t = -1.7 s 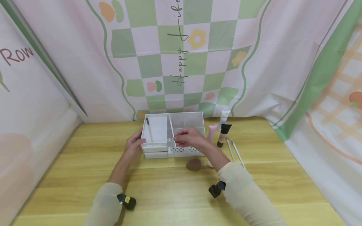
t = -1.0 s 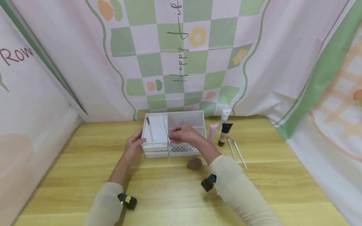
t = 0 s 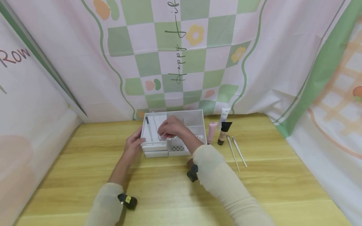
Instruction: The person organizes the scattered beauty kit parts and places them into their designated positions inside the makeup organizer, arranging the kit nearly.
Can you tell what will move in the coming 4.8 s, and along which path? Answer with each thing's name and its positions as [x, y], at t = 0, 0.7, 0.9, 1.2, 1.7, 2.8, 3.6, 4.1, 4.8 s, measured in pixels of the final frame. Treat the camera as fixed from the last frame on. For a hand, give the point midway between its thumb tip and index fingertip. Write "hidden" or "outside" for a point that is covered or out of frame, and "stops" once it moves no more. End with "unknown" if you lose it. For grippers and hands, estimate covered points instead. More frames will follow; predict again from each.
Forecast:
right hand: [166, 132] [165, 135] [165, 136] [165, 137] [163, 136] [170, 131] [190, 121] [203, 120] [226, 119]

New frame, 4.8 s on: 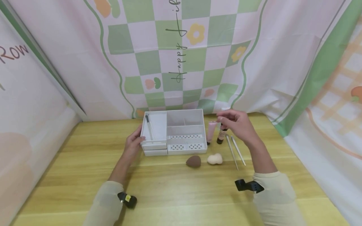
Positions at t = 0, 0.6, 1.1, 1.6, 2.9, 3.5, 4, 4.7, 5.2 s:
right hand: [225, 118] [240, 124] [248, 130] [253, 141] [250, 160] stops

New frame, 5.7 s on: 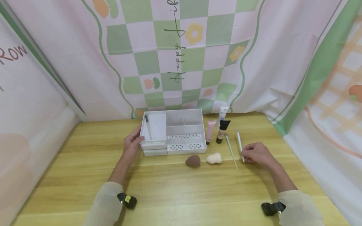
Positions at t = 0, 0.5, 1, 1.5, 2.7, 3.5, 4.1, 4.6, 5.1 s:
white makeup brush with small gray tip: [240, 146] [241, 141] [241, 137] [242, 133] [234, 129] [223, 128] [216, 129] [207, 130] [200, 130]
right hand: [250, 155] [248, 150] [248, 147] [248, 143] [243, 139] [233, 139] [226, 140] [217, 140] [210, 140]

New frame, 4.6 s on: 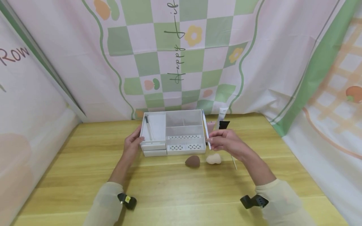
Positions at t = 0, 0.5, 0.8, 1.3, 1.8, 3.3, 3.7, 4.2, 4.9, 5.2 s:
white makeup brush with small gray tip: [206, 130] [200, 130] [195, 129] [185, 130] [176, 130] [159, 126] [158, 125] [155, 126] stops
right hand: [216, 140] [210, 140] [204, 138] [194, 137] [184, 138] [169, 132] [167, 131] [167, 135] stops

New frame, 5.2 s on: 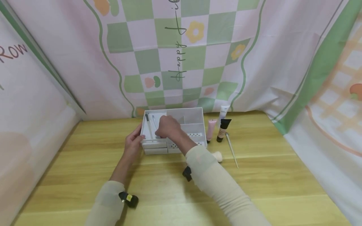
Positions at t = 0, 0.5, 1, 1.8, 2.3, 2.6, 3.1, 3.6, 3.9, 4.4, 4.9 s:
right hand: [167, 134] [168, 135] [167, 132] [171, 131] [178, 133] [185, 135] [197, 139] [211, 144] [219, 146] [232, 151] [241, 155]

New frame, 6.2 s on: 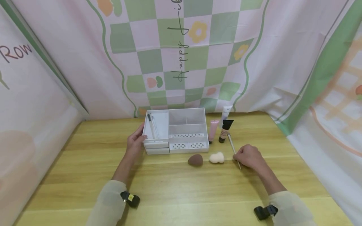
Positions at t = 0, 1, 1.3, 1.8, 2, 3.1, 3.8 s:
tapered cream makeup brush: [234, 151] [235, 151] [235, 151] [235, 152] [235, 152] [239, 137] [239, 130]
right hand: [244, 159] [244, 160] [244, 160] [244, 157] [244, 155] [248, 142] [249, 138]

